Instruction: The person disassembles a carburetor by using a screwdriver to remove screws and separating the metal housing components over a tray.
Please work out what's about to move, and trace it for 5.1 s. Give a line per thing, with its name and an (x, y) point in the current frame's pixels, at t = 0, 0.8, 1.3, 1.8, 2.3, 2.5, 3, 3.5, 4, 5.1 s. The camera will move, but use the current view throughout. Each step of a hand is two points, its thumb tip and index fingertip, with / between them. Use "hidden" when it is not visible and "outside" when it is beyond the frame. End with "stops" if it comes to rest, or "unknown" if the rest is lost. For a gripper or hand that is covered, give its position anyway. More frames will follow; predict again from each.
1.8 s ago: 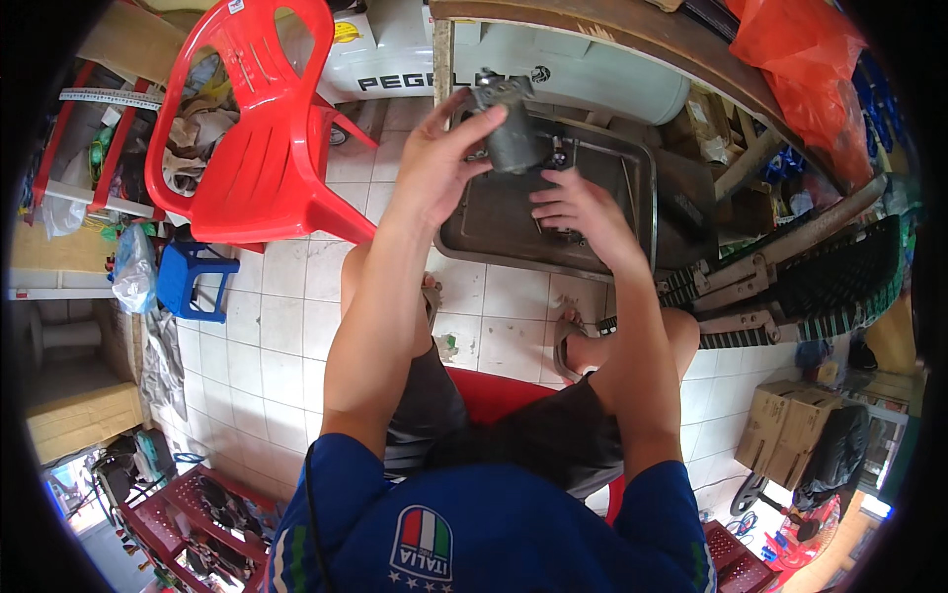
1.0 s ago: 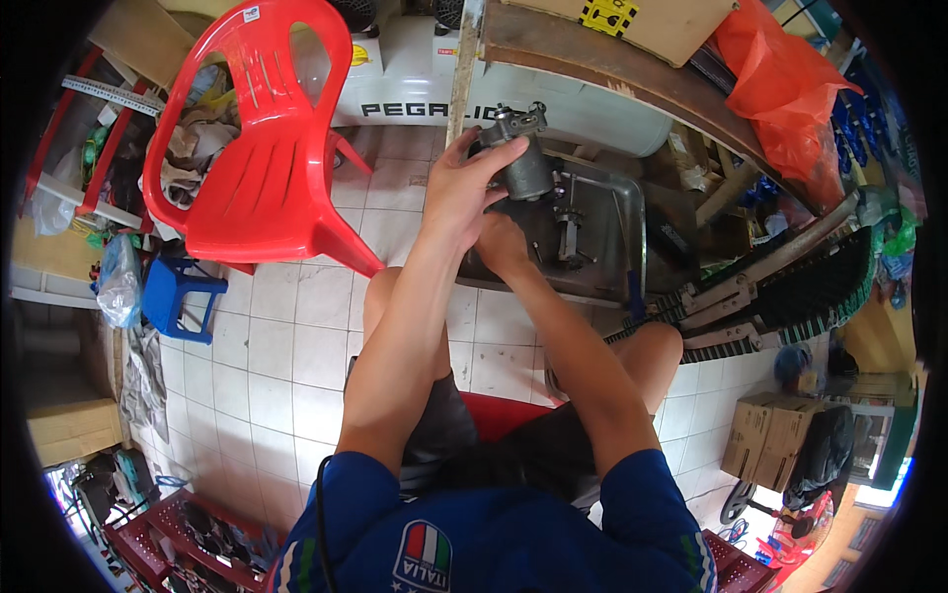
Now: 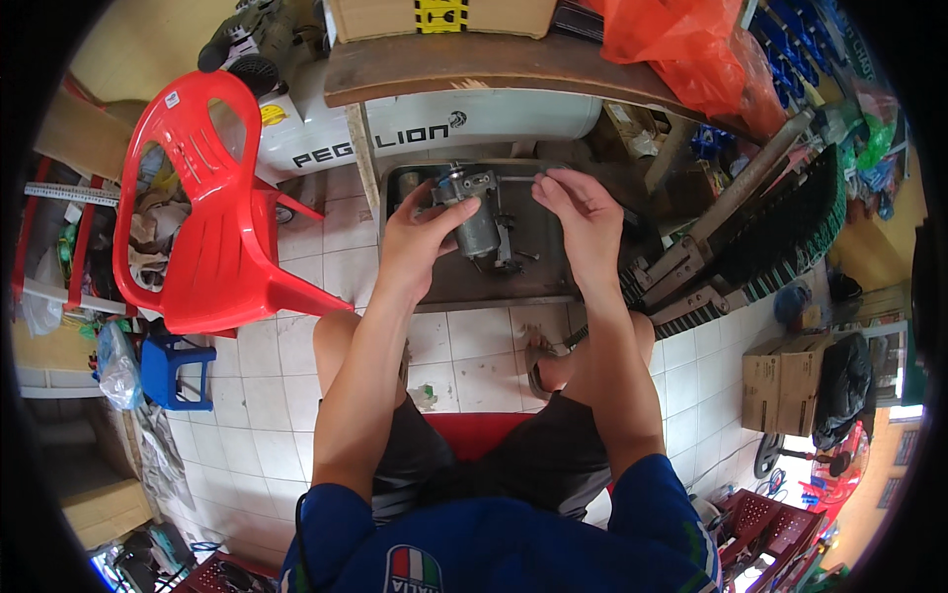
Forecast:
grey cylindrical metal housing: (471, 211) (480, 222) (478, 225) (477, 225) (479, 226) (480, 225) (481, 225) (474, 221) (439, 195) (422, 183)
long blue-handled screwdriver: (561, 251) (561, 251) (561, 251) (561, 251) (561, 251) (561, 251) (561, 251) (561, 251) (573, 247) (597, 248)
small metal screw: (535, 179) (505, 207) (503, 216) (502, 216) (500, 214) (503, 212) (503, 211) hidden hidden hidden
left hand: (473, 206)/(436, 186) (490, 228)/(444, 187) (488, 236)/(438, 182) (488, 234)/(439, 183) (489, 234)/(442, 187) (490, 233)/(444, 188) (487, 230)/(446, 190) (473, 209)/(453, 182) (433, 188)/(415, 171) (436, 191)/(392, 156)
right hand: (548, 184)/(546, 172) (519, 211)/(521, 195) (518, 222)/(524, 206) (518, 223)/(520, 210) (516, 223)/(522, 206) (517, 221)/(519, 199) (515, 219)/(518, 197) (551, 195)/(561, 182) (568, 275)/(583, 256) (663, 321)/(672, 289)

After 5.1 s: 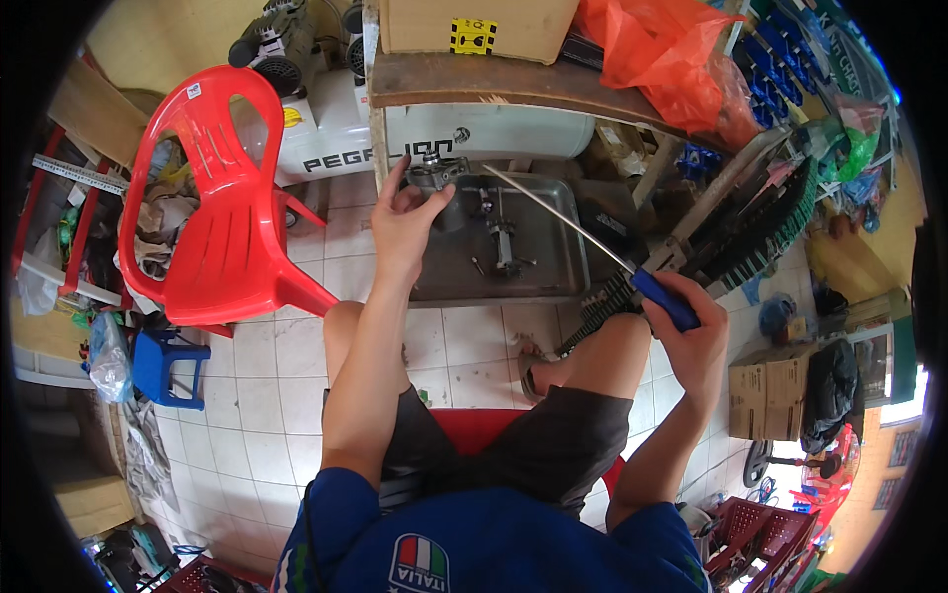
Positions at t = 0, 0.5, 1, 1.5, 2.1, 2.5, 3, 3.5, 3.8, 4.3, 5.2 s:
right hand: (650, 305)/(658, 277) (644, 314)/(653, 285) (647, 315)/(656, 287) (649, 310)/(662, 284) (657, 311)/(672, 288) (688, 304)/(677, 293) (680, 316)/(671, 289) (674, 319)/(672, 294) (702, 295)/(690, 278) (693, 308)/(687, 278) (681, 299)/(685, 281)

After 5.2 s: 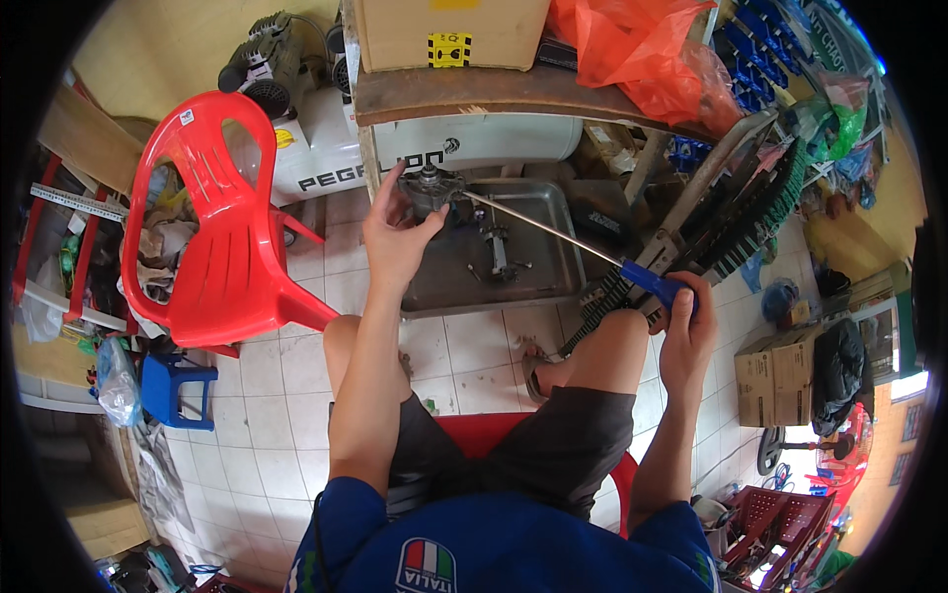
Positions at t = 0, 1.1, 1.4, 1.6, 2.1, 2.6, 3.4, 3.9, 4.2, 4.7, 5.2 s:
grey cylindrical metal housing: (430, 194) (432, 194) (438, 196) (436, 194) (434, 194) (436, 193) (442, 197) (442, 199) (442, 196) (403, 187) (377, 180)
long blue-handled screwdriver: (582, 246) (582, 256) (589, 250) (584, 249) (582, 247) (578, 253) (593, 262) (592, 263) (593, 258) (558, 246) (535, 247)
left hand: (444, 211)/(405, 163) (448, 210)/(409, 162) (450, 210)/(413, 163) (448, 210)/(411, 164) (446, 207)/(407, 162) (453, 212)/(410, 165) (458, 219)/(423, 169) (461, 220)/(427, 169) (459, 216)/(421, 166) (423, 198)/(378, 164) (403, 190)/(359, 162)
right hand: (675, 290)/(678, 272) (692, 291)/(672, 281) (709, 306)/(685, 279) (688, 305)/(676, 276) (683, 294)/(676, 282) (665, 319)/(675, 291) (677, 330)/(687, 305) (689, 321)/(688, 303) (698, 316)/(693, 298) (591, 280)/(600, 263) (566, 315)/(563, 282)

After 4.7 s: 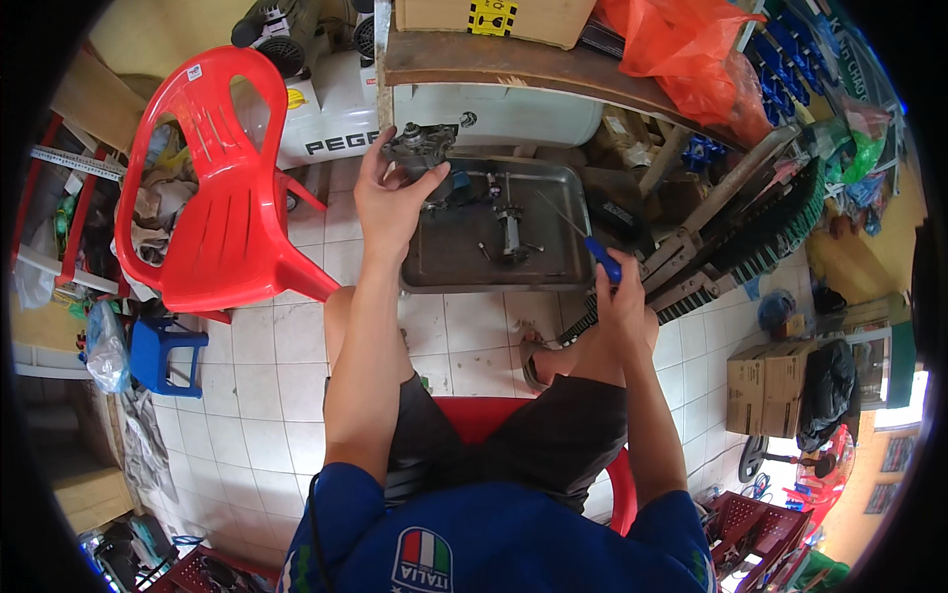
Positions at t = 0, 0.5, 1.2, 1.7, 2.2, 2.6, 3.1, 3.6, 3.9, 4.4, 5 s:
grey cylindrical metal housing: (422, 156) (395, 146) (398, 142) (392, 145) (428, 151) (445, 157) (452, 156) (452, 159) (455, 159) (451, 163) (451, 167)
long blue-handled screwdriver: (579, 233) (549, 231) (548, 239) (548, 239) hidden hidden hidden hidden hidden hidden hidden
left hand: (443, 169)/(397, 130) (423, 159)/(376, 126) (424, 156)/(377, 122) (419, 155)/(371, 123) (451, 168)/(404, 126) (463, 177)/(422, 126) (467, 179)/(426, 128) (472, 180)/(432, 133) (474, 180)/(433, 135) (472, 183)/(436, 140) (476, 183)/(436, 143)
right hand: (604, 270)/(614, 254) (572, 302)/(571, 269) (448, 254)/(447, 245) (428, 251)/(429, 244) (479, 176)/(483, 162) (475, 175)/(478, 160) (477, 172)/(480, 160) stops

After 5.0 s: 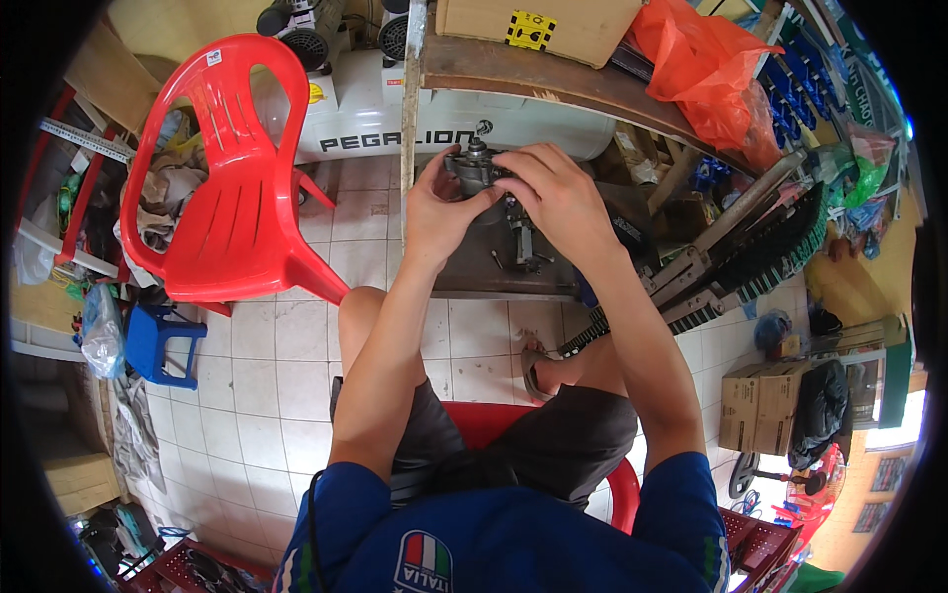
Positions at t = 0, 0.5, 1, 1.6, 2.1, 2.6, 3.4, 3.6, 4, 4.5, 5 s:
long blue-handled screwdriver: hidden hidden hidden (564, 247) (598, 239) (600, 255) (604, 253) (607, 254) (605, 256) (606, 253) (593, 257)
right hand: (508, 185)/(511, 172) (507, 187)/(511, 177) (510, 188)/(512, 175) (571, 276)/(592, 267) (619, 272)/(630, 265) (660, 323)/(676, 299) (661, 313)/(677, 290) (666, 314)/(680, 292) (666, 315)/(680, 292) (665, 314)/(679, 290) (659, 326)/(661, 301)

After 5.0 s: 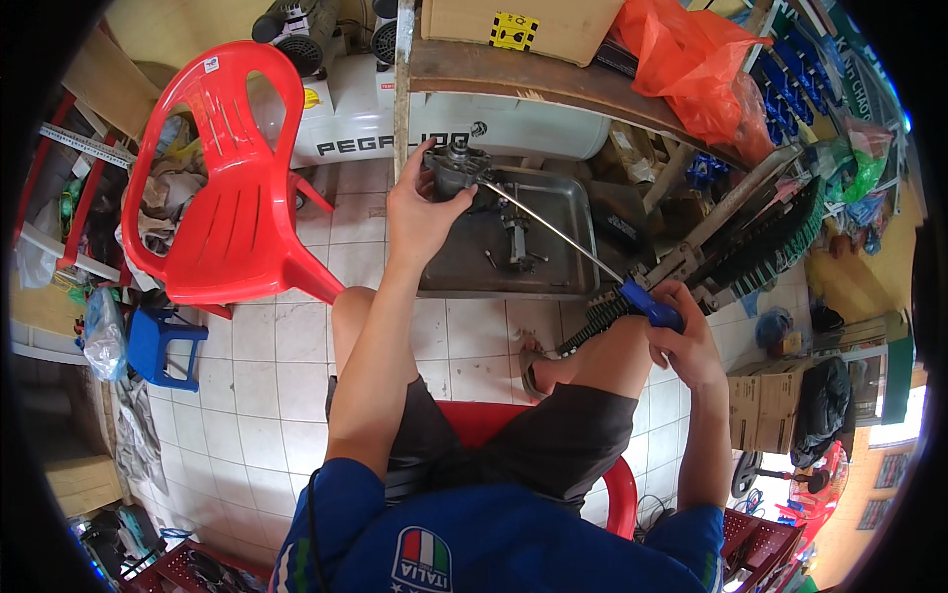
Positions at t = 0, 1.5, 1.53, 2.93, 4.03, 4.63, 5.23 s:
right hand: (651, 323)/(654, 298) (689, 293)/(688, 271) (684, 297)/(685, 272) (685, 313)/(678, 294) (704, 299)/(690, 278) (668, 320)/(685, 288) (655, 323)/(675, 299)

